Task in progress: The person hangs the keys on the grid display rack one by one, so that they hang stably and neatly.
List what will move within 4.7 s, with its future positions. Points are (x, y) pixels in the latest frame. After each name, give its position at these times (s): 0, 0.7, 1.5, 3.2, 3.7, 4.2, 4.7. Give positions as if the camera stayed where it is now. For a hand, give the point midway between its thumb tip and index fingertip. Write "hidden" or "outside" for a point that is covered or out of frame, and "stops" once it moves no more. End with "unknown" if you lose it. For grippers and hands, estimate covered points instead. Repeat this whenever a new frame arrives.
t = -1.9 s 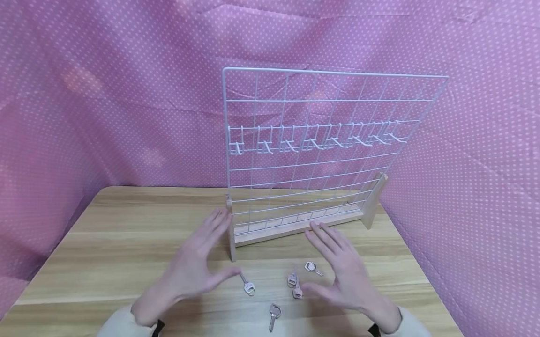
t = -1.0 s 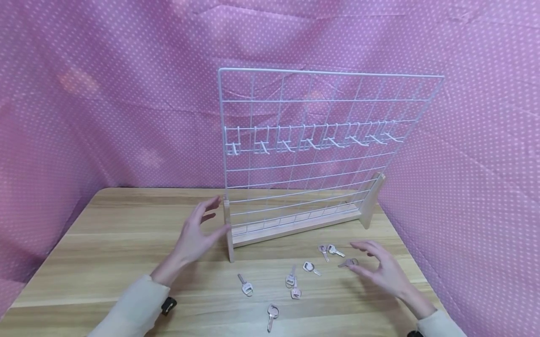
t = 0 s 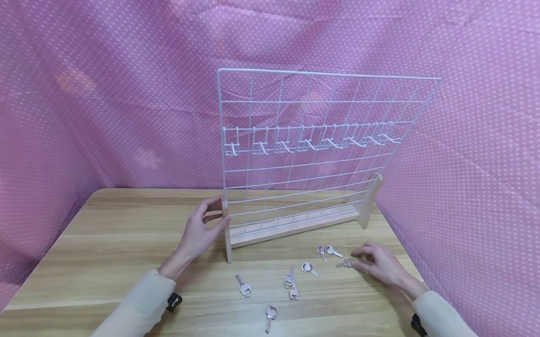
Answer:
silver key with ring: (346, 264) (345, 265) (361, 237) (394, 157) (386, 155) stops
right hand: (347, 259) (349, 261) (361, 234) (400, 147) (389, 146) (378, 172) (343, 220)

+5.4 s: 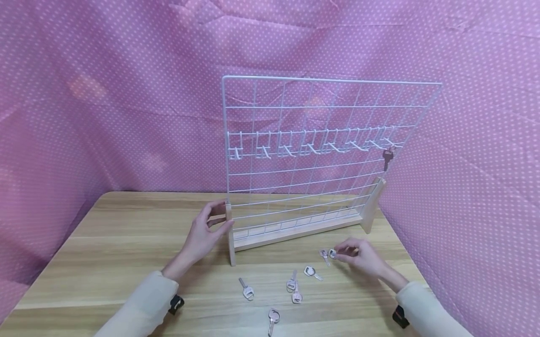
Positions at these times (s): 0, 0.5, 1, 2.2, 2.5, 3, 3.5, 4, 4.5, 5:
silver key with ring: (334, 255) (335, 255) (333, 255) (340, 230) (355, 206) (373, 170) (379, 162) (371, 160) stops
right hand: (331, 253) (328, 257) (328, 256) (342, 227) (357, 203) (377, 162) (382, 152) (371, 168) (337, 218) (327, 244)

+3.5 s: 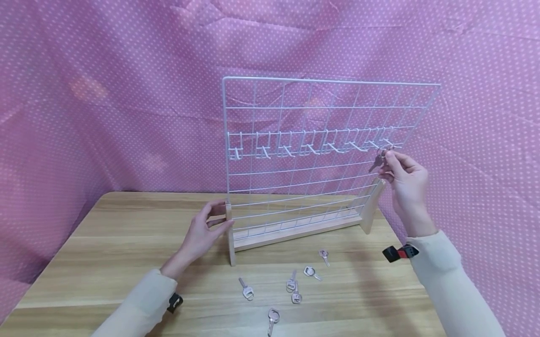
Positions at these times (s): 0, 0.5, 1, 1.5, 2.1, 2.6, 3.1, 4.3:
silver key with ring: (325, 256) (325, 256) (325, 256) (325, 256) (324, 256) (324, 256) (324, 256) (336, 217)
right hand: (381, 152) (371, 168) (337, 218) (327, 244) (321, 255) (321, 254) (323, 251) (336, 211)

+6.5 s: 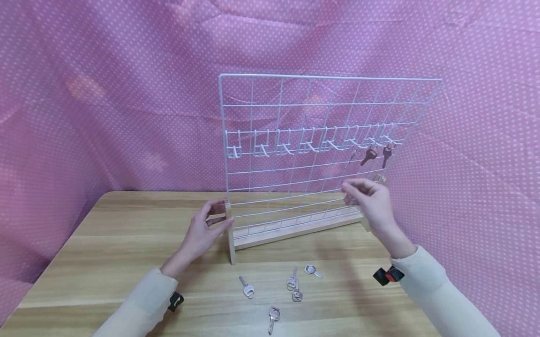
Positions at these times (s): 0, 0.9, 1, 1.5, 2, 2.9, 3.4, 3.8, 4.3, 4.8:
silver key with ring: (313, 271) (313, 271) (313, 271) (311, 270) (309, 272) (306, 268) (305, 270) (305, 269) (301, 267) (304, 262)
right hand: (339, 184) (311, 262) (310, 264) (306, 272) (305, 272) (308, 266) (302, 268) (302, 270) (304, 266) (310, 258)

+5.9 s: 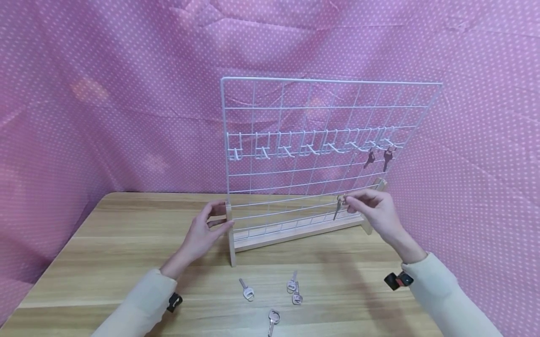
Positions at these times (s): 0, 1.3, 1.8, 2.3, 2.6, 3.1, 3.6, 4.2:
silver key with ring: (338, 206) (335, 162) stops
right hand: (341, 200) (335, 165) (309, 226) (297, 265) (297, 285) (294, 300) stops

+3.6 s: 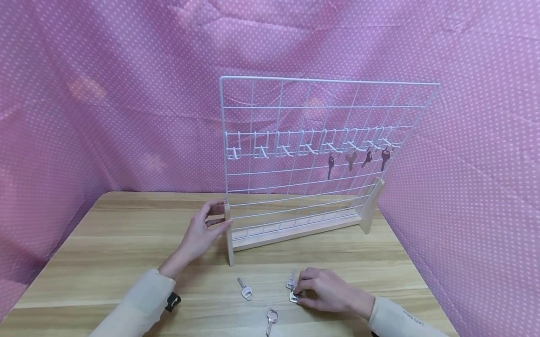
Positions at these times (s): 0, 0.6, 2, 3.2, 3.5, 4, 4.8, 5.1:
silver key with ring: (294, 295) (297, 298) (310, 253) (314, 168) (313, 166) (309, 163) stops
right hand: (292, 298) (295, 301) (308, 250) (315, 158) (315, 154) (314, 164) (293, 251) (293, 273)

